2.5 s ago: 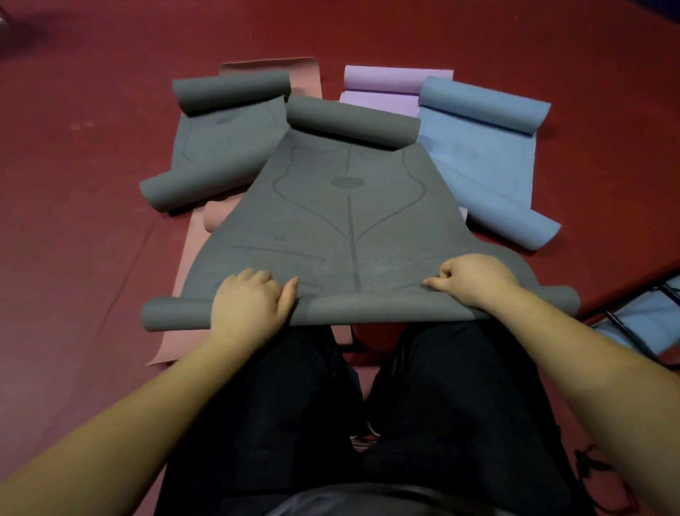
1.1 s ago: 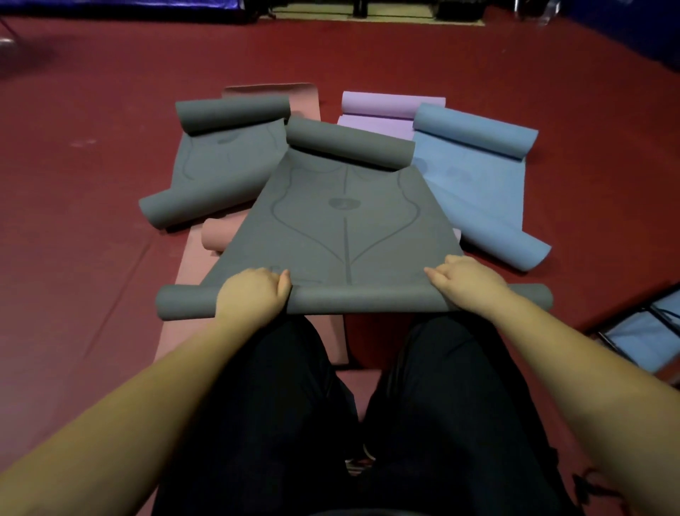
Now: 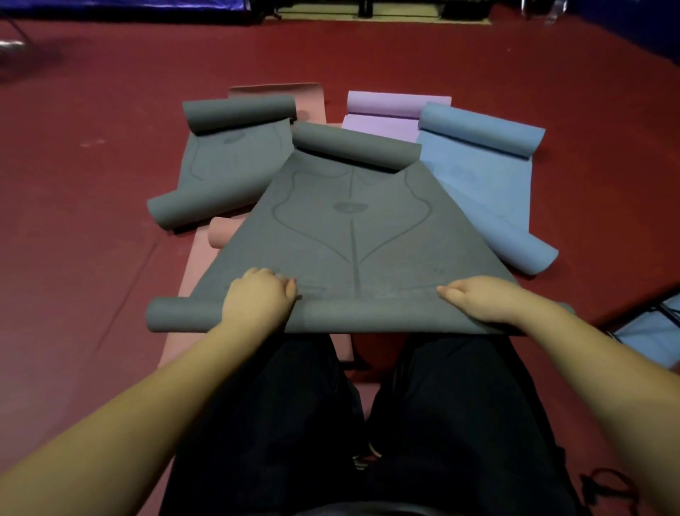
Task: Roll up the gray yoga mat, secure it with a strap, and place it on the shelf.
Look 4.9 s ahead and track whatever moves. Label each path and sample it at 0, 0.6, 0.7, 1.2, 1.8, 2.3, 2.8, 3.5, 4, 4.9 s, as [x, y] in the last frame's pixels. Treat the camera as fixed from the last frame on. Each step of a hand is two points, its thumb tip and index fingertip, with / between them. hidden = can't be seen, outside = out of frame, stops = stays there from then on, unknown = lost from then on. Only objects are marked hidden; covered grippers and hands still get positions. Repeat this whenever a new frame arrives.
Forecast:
gray yoga mat: [354, 250] [353, 240] [353, 239] [352, 234] [354, 248] [355, 242] [353, 236] [355, 259] [353, 250] [357, 246]
left hand: [289, 277]/[276, 292] [294, 266]/[284, 286] [294, 267]/[284, 288] [303, 262]/[283, 286] [295, 276]/[286, 293] [301, 257]/[288, 278] [303, 264]/[283, 289] [300, 283]/[274, 308] [297, 271]/[283, 288] [307, 253]/[288, 279]
right hand: [438, 287]/[442, 297] [433, 283]/[458, 297] [435, 291]/[459, 303] [432, 256]/[444, 274] [440, 270]/[461, 286] [428, 279]/[453, 291] [423, 256]/[437, 276] [432, 281]/[447, 295] [438, 282]/[446, 291] [430, 256]/[446, 264]

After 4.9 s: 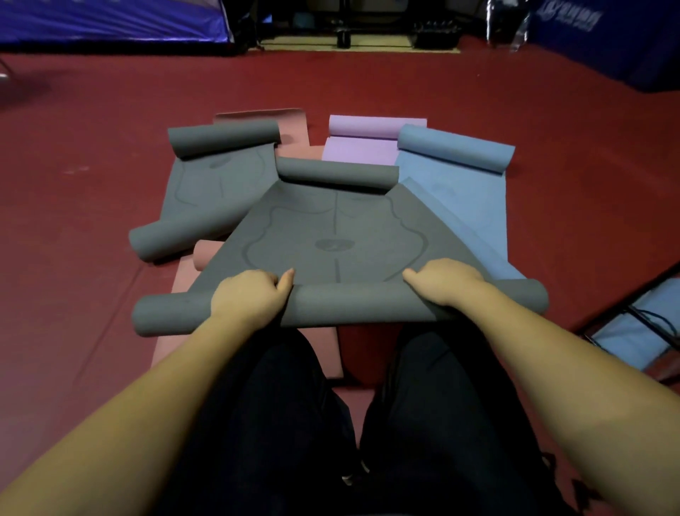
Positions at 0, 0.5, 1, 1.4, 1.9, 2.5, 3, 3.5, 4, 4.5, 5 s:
gray yoga mat: [338, 261] [338, 270] [340, 266] [342, 260] [344, 271] [341, 273] [340, 267] [341, 261] [343, 276] [343, 276] [343, 269]
left hand: [290, 270]/[272, 296] [287, 284]/[274, 299] [286, 275]/[277, 291] [289, 287]/[273, 310] [291, 271]/[277, 296] [284, 280]/[279, 295] [294, 283]/[291, 289] [295, 281]/[279, 302] [295, 273]/[275, 302] [298, 274]/[283, 281] [297, 252]/[287, 272]
right hand: [407, 268]/[424, 274] [413, 278]/[429, 295] [407, 289]/[427, 306] [398, 266]/[416, 284] [406, 274]/[419, 279] [405, 267]/[420, 285] [401, 286]/[422, 298] [393, 261]/[409, 274] [398, 273]/[414, 279] [401, 286]/[420, 301] [391, 266]/[410, 283]

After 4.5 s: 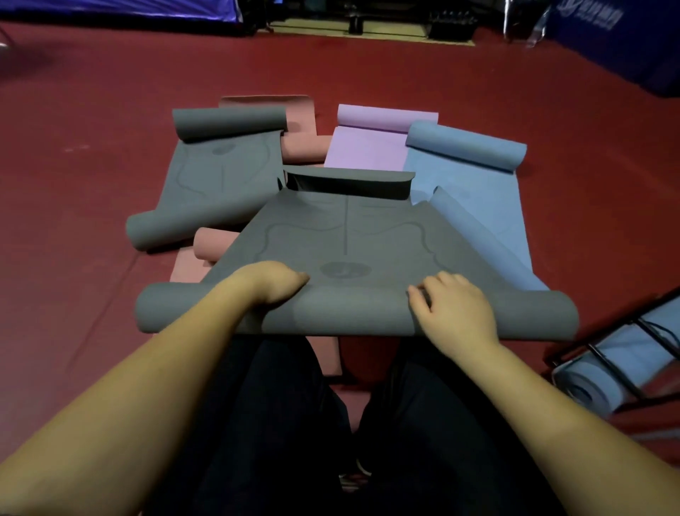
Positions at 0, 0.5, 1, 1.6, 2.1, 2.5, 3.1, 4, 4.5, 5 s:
gray yoga mat: [351, 277] [351, 269] [352, 262] [348, 274] [350, 268] [355, 266] [365, 278] [365, 272] [368, 288] [364, 278]
left hand: [304, 272]/[287, 278] [304, 249]/[292, 269] [314, 266]/[289, 283] [314, 263]/[291, 283] [310, 251]/[292, 269] [316, 262]/[294, 283] [333, 263]/[309, 280] [330, 273]/[305, 292] [335, 269]/[307, 294] [338, 266]/[326, 270]
right hand: [412, 291]/[430, 307] [401, 269]/[420, 287] [401, 256]/[418, 269] [400, 267]/[415, 285] [391, 273]/[413, 286] [397, 258]/[416, 274] [416, 257]/[431, 275] [400, 261]/[421, 274] [407, 273]/[425, 284] [404, 290]/[428, 299]

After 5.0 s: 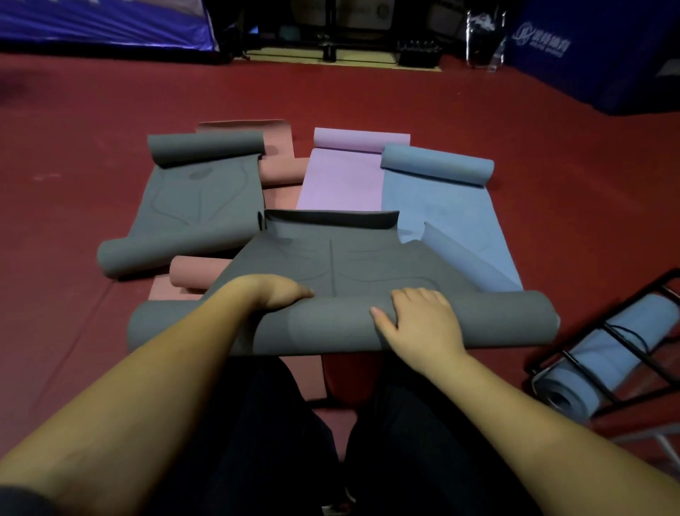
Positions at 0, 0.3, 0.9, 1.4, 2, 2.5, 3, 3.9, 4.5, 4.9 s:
gray yoga mat: [339, 301] [338, 299] [343, 300] [345, 314] [339, 302] [341, 299] [347, 314] [342, 305] [343, 304] [338, 325]
left hand: [313, 290]/[302, 294] [290, 267]/[278, 287] [296, 282]/[277, 306] [299, 291]/[275, 309] [302, 293]/[301, 303] [295, 296]/[272, 315] [301, 291]/[274, 315] [300, 279]/[291, 286] [293, 284]/[273, 304] [288, 290]/[266, 316]
right hand: [377, 312]/[402, 319] [373, 294]/[396, 305] [374, 278]/[395, 288] [378, 291]/[392, 295] [383, 300]/[403, 315] [379, 279]/[397, 296] [393, 284]/[411, 295] [380, 291]/[398, 301] [375, 273]/[391, 287] [375, 285]/[392, 296]

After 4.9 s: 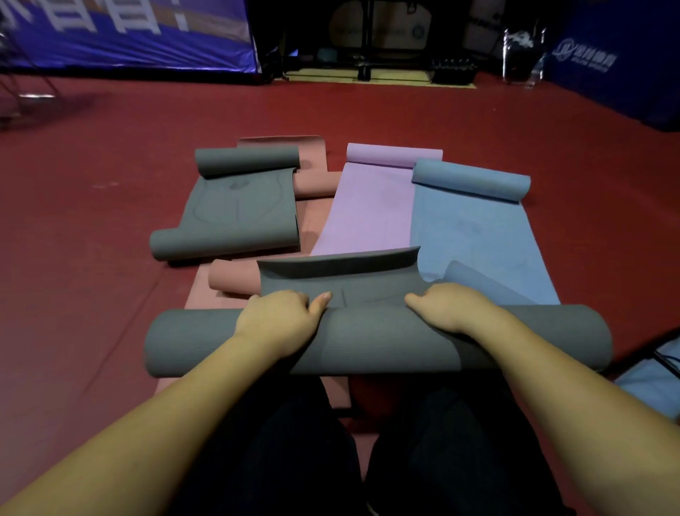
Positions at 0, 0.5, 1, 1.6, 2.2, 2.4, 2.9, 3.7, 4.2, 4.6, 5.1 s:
gray yoga mat: [370, 330] [363, 319] [363, 316] [363, 330] [355, 324] [354, 321] [355, 316] [356, 337] [354, 324] [356, 321] [360, 325]
left hand: [324, 293]/[302, 317] [323, 290]/[308, 294] [324, 289]/[303, 307] [321, 292]/[298, 316] [321, 292]/[314, 299] [322, 279]/[309, 288] [325, 291]/[299, 308] [319, 294]/[296, 313] [320, 273]/[303, 286] [333, 360]/[308, 305] [310, 370]/[312, 295]
right hand: [407, 293]/[423, 305] [404, 299]/[422, 313] [399, 286]/[417, 298] [397, 289]/[413, 299] [391, 301]/[412, 305] [391, 293]/[413, 301] [384, 280]/[403, 293] [393, 279]/[409, 297] [387, 290]/[412, 301] [384, 281]/[403, 294] [386, 279]/[394, 284]

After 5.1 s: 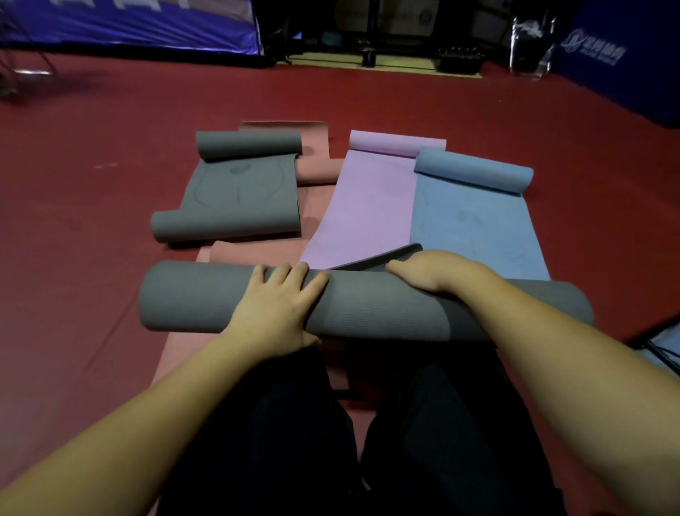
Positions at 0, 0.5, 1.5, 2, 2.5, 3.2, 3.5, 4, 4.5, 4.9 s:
gray yoga mat: [363, 304] [364, 310] [363, 296] [374, 309] [364, 302] [365, 299] [374, 300] [377, 303] [375, 299] [372, 295]
left hand: [313, 347]/[317, 273] [335, 305]/[322, 276] [320, 348]/[320, 277] [333, 348]/[331, 272] [335, 332]/[341, 272] [322, 355]/[321, 280] [327, 348]/[328, 277] [338, 351]/[339, 274] [345, 315]/[344, 255] [322, 358]/[328, 284]
right hand: [390, 260]/[397, 266] [387, 255]/[403, 275] [381, 256]/[396, 261] [395, 271]/[402, 290] [382, 267]/[398, 278] [377, 258]/[395, 265] [385, 259]/[395, 268] [384, 265]/[398, 279] [370, 259]/[393, 277] [363, 255]/[379, 260]

